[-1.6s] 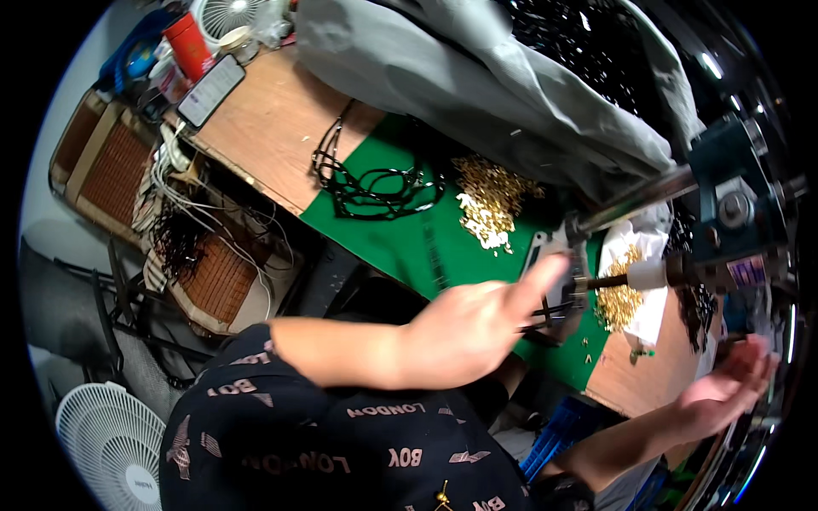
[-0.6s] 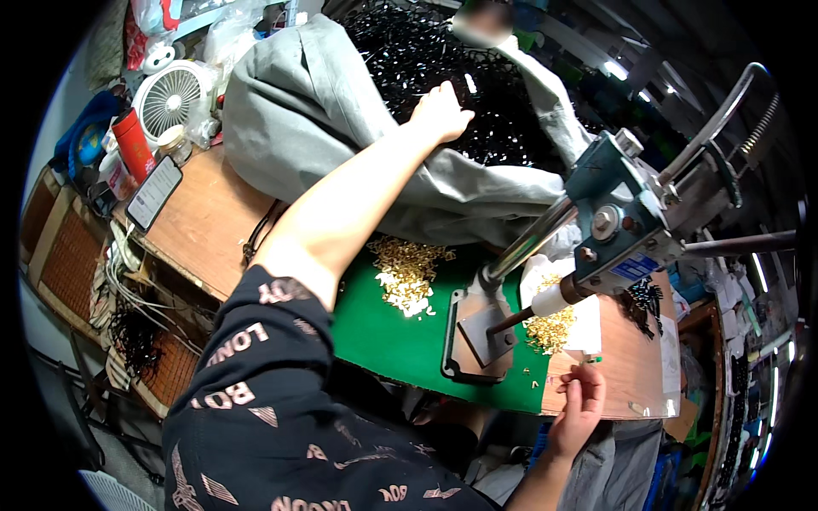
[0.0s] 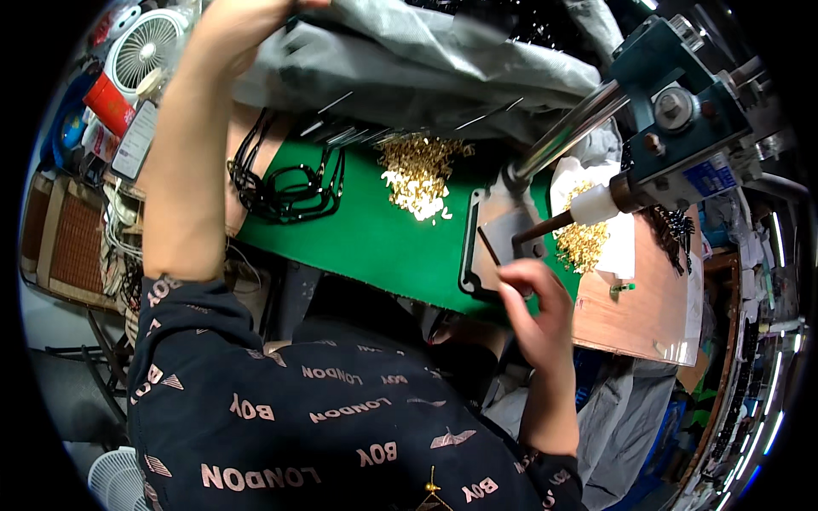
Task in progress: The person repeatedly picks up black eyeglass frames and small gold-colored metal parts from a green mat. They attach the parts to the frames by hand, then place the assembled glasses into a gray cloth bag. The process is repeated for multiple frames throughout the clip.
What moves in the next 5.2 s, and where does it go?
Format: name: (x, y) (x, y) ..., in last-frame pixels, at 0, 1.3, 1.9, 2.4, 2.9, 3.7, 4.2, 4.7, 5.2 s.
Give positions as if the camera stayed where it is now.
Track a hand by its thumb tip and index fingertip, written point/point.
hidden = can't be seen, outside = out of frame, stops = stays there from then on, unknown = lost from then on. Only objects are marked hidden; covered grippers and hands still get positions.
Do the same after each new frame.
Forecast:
black eyeglass frame: (351, 64) (469, 254) (524, 225) (592, 185) (573, 189) (392, 252) (459, 280) (473, 283) (579, 215)
small gold metal part: hidden hidden hidden hidden hidden (561, 301) (503, 305) (505, 316) hidden
left hand: outside (474, 307)/(504, 243) (531, 243)/(540, 198) (611, 236)/(614, 166) (597, 215)/(586, 155) (438, 290)/(453, 254) (481, 321)/(515, 240) (493, 335)/(543, 254) (616, 237)/(598, 181)
right hand: (505, 288)/(509, 273) (494, 298)/(506, 282) (527, 289)/(533, 260) (736, 248)/(742, 210) unknown

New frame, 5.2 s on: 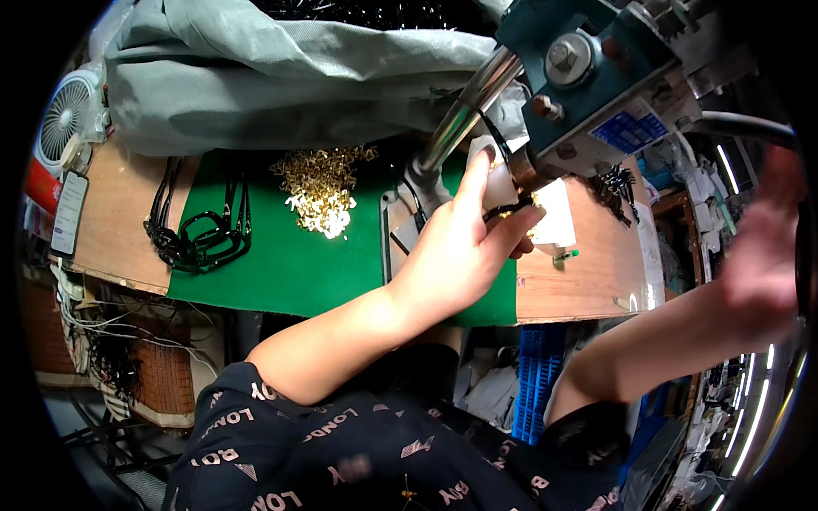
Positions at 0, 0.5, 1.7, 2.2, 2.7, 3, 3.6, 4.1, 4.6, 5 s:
gray cloth bag of eyeglass frames: (313, 77) (313, 77) (313, 77) (293, 38) (294, 49) (291, 47) (289, 39) (272, 12) stops
stack of black eyeglass frames: (198, 233) (198, 233) (130, 209) (121, 216) stops
black eyeglass frame: (486, 204) (409, 283) hidden hidden hidden hidden hidden hidden hidden hidden
black eyeglass frame: hidden hidden hidden hidden hidden hidden hidden (413, 28) (428, 6) outside
left hand: (532, 220)/(503, 161) (420, 286)/(415, 194) (125, 231)/(119, 170) (397, 137)/(391, 140) (428, 130)/(432, 97) (425, 125)/(426, 118) (409, 131)/(426, 114) (416, 65)/(400, 15) (407, 50)/outside (357, 53)/(354, 4)

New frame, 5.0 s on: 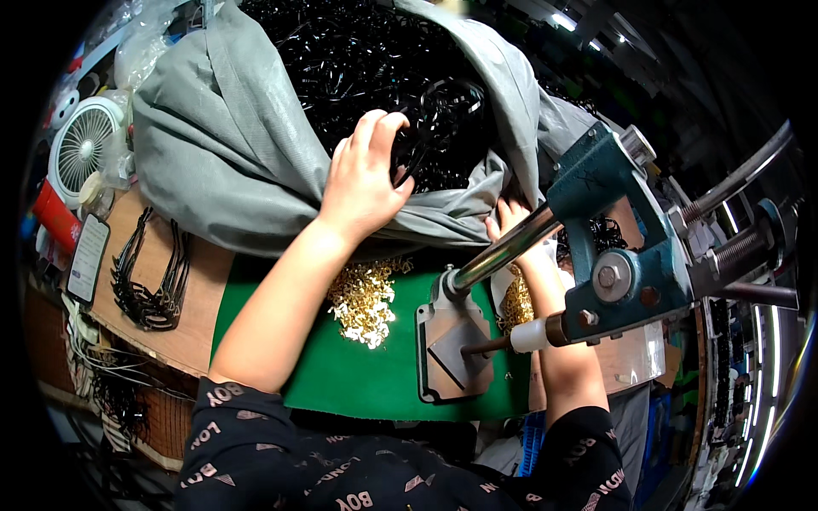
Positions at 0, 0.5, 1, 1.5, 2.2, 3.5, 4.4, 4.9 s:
black eyeglass frame: (437, 118) (478, 206) (400, 436) (224, 408) (248, 384) (349, 374) (442, 356) (531, 311)
small gold metal part: hidden hidden hidden hidden (372, 343) (395, 401) (451, 392) hidden
left hand: (399, 170)/(402, 121) (448, 302)/(460, 219) (321, 455)/(320, 395) (223, 468)/(242, 437) (299, 433)/(286, 394) (385, 413)/(394, 366) (467, 411)/(463, 343) (558, 349)/(558, 301)
right hand: (484, 216)/(499, 198) (548, 326)/(538, 316) (431, 395)/(413, 416) (372, 337)/(368, 324) (380, 352)/(379, 342) (395, 406)/(401, 401) (467, 395)/(457, 387) (751, 355)/(766, 303)

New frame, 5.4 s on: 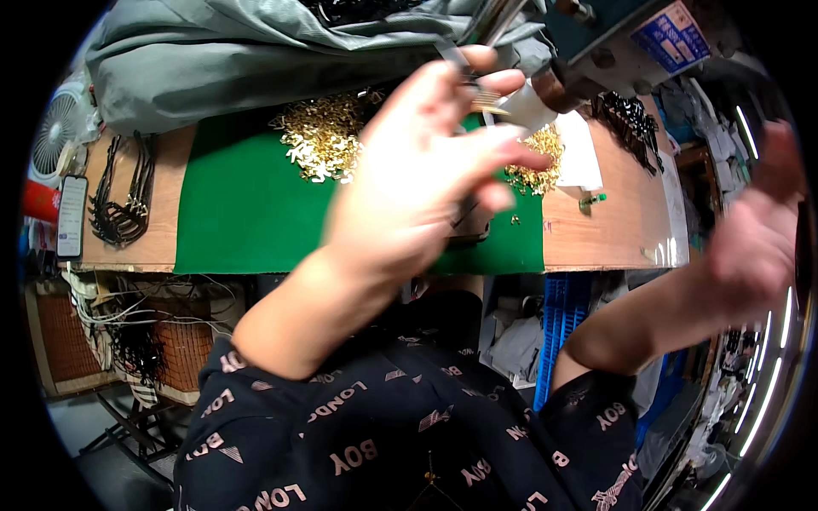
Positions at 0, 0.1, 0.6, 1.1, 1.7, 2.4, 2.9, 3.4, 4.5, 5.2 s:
black eyeglass frame: (467, 109) (370, 181) (255, 235) (314, 257) (367, 255) (497, 130) (191, 224) (187, 231) stops
black eyeglass frame: hidden hidden hidden hidden hidden hidden hidden outside (189, 206) (252, 210)
small gold metal part: hidden hidden (515, 211) (481, 240) (424, 279) hidden hidden hidden hidden hidden
small gold metal part: hidden hidden hidden hidden hidden hidden hidden hidden (343, 194) (362, 200)
left hand: (505, 117)/(487, 57) (289, 137)/(331, 84) (245, 197)/(203, 158) (370, 277)/(358, 195) (428, 303)/(432, 185) (569, 154)/(519, 87) (238, 216)/(229, 195) outside (210, 241)/(192, 170) (293, 251)/(286, 196)

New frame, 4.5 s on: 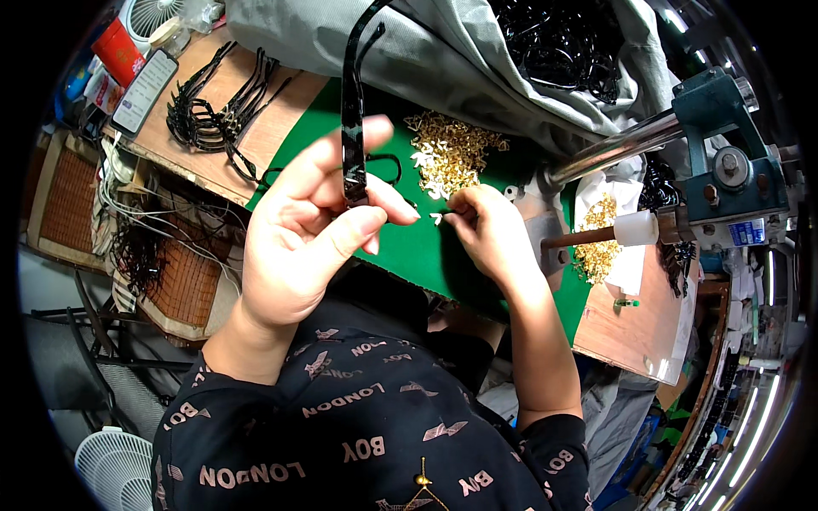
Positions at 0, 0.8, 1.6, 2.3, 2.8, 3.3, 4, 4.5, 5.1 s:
black eyeglass frame: (362, 160) (398, 194) (475, 239) (635, 215) (543, 215) (427, 242) (400, 230) (424, 240) (481, 274)
small gold metal part: (445, 213) (485, 233) (501, 281) hidden hidden hidden hidden hidden hidden
small gold metal part: hidden hidden hidden hidden hidden hidden (562, 293) (566, 288) (523, 310)
left hand: (379, 207)/(372, 126) (431, 252)/(441, 200) (493, 302)/(519, 247) (653, 260)/(659, 215) (543, 183)/(549, 135) (435, 220)/(424, 156) (439, 282)/(457, 250) (454, 297)/(477, 259) (498, 326)/(533, 254)
right hand: (450, 216)/(460, 209) (473, 232)/(479, 228) (502, 289)/(527, 268) unknown

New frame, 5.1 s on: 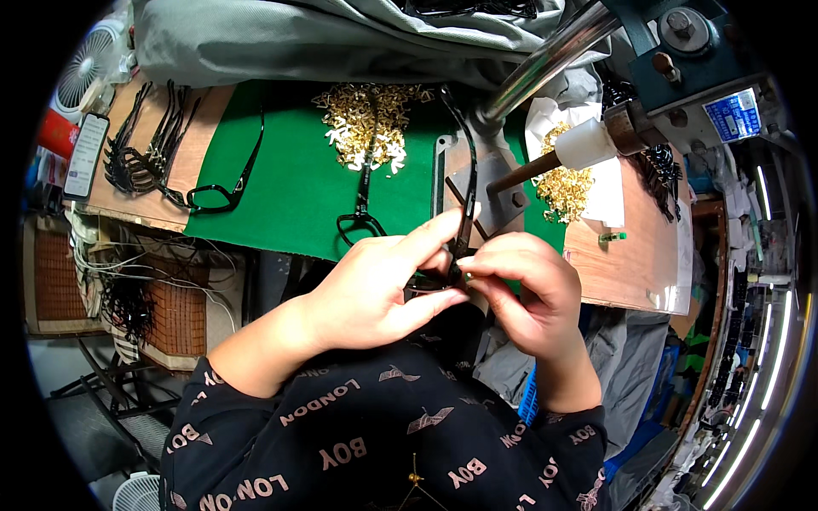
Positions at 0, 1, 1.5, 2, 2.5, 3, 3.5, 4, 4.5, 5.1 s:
black eyeglass frame: (406, 243) (428, 229) (572, 154) (436, 188) (217, 164) (220, 176) (223, 186) stops
black eyeglass frame: hidden hidden hidden hidden hidden (429, 34) (159, 200) (326, 173) (412, 226) (538, 183)
small gold metal part: (464, 273) (483, 263) hidden hidden hidden hidden hidden hidden hidden hidden
small gold metal part: hidden hidden hidden hidden hidden hidden (396, 158) (402, 191) (428, 229) hidden
left hand: (446, 295)/(465, 205) (471, 286)/(494, 184) (614, 183)/(613, 116) (510, 216)/(471, 114) (277, 152)/(266, 113) outside (142, 246)/(141, 134) (365, 214)/(333, 110) (420, 240)/(435, 181) (558, 208)/(555, 138)
right hand: (474, 278)/(466, 262) (482, 254)/(482, 254) unknown

